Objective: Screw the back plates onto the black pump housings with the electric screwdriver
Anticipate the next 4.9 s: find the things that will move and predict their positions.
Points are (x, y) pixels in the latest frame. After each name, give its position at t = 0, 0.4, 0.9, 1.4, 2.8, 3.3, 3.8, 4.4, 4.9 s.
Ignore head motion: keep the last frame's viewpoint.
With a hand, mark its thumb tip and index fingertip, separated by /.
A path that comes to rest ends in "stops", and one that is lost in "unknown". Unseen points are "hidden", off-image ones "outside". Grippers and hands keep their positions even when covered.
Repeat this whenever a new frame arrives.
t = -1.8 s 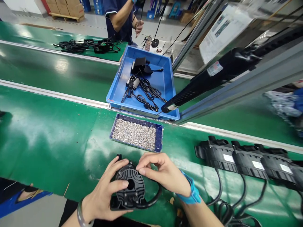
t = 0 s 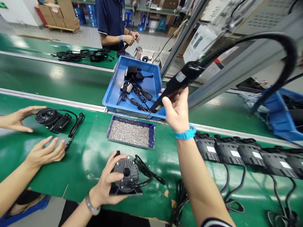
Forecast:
black pump housing with cord: (125, 177) (128, 166) (127, 163) (128, 164) (134, 165) (137, 166) (136, 168) (137, 168) (128, 167)
left hand: (130, 194)/(124, 176) (130, 183)/(125, 163) (129, 180)/(125, 160) (130, 183)/(126, 161) (138, 183)/(134, 163) (144, 181)/(136, 163) (145, 180)/(137, 167) (144, 180)/(137, 166) (132, 176)/(136, 161)
right hand: (160, 99)/(173, 79) (269, 141)/(276, 107) unknown

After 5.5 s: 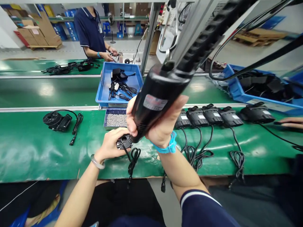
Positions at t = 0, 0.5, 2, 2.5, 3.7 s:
black pump housing with cord: (125, 142) hidden hidden (124, 181) (187, 119)
black electric screwdriver: (152, 104) (152, 117) (142, 79) stops
right hand: (187, 94)/(128, 113) (188, 108)/(131, 130) (129, 170)/(129, 150) (138, 159)/(144, 139) (183, 121)/(191, 116)

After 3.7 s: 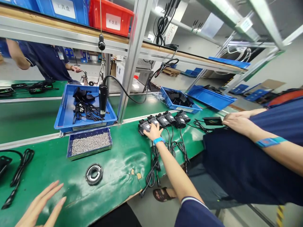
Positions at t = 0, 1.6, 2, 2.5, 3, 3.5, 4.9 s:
black pump housing with cord: (146, 128) (156, 125) stops
black pump housing with cord: (3, 166) (83, 169) (92, 167) (83, 163) (97, 170) stops
right hand: (145, 130)/(150, 125) (107, 208)/(103, 176) (140, 150)/(138, 150) (112, 143)/(121, 148) (113, 147)/(120, 150) (96, 149)/(97, 146) (108, 166)/(107, 170)

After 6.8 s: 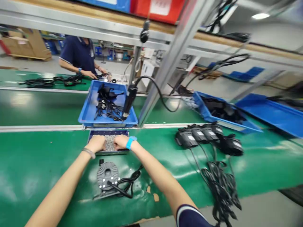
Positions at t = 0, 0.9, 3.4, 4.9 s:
left hand: (107, 147)/(106, 146) (97, 167)/(98, 169) outside (102, 211)/(99, 166)

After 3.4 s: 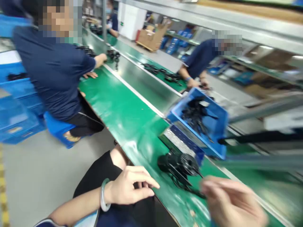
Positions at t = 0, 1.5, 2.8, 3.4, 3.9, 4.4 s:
black pump housing with cord: (180, 166) (180, 166) (175, 163) (175, 167) (176, 167) (177, 169)
black electric screwdriver: (265, 137) (265, 137) outside outside hidden outside
left hand: (155, 195)/(159, 189) (170, 178)/(177, 152) (171, 176)/(178, 157) (168, 177)/(178, 160) (169, 178)/(180, 161) (175, 182)/(184, 163)

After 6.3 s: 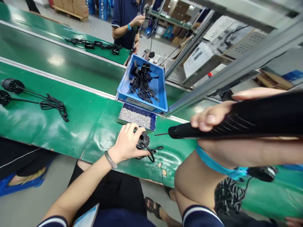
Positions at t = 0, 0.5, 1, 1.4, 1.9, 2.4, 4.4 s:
black pump housing with cord: (142, 140) (139, 139) (137, 140) (139, 143) (131, 139) (129, 157) (174, 138)
black electric screwdriver: (241, 120) (225, 119) (211, 118) (221, 138) (178, 83) stops
left hand: (147, 150)/(144, 130) (142, 153)/(149, 132) (143, 151)/(147, 135) (143, 153)/(146, 136) (136, 139)/(133, 119) (129, 147)/(132, 129) (140, 162)/(151, 158)

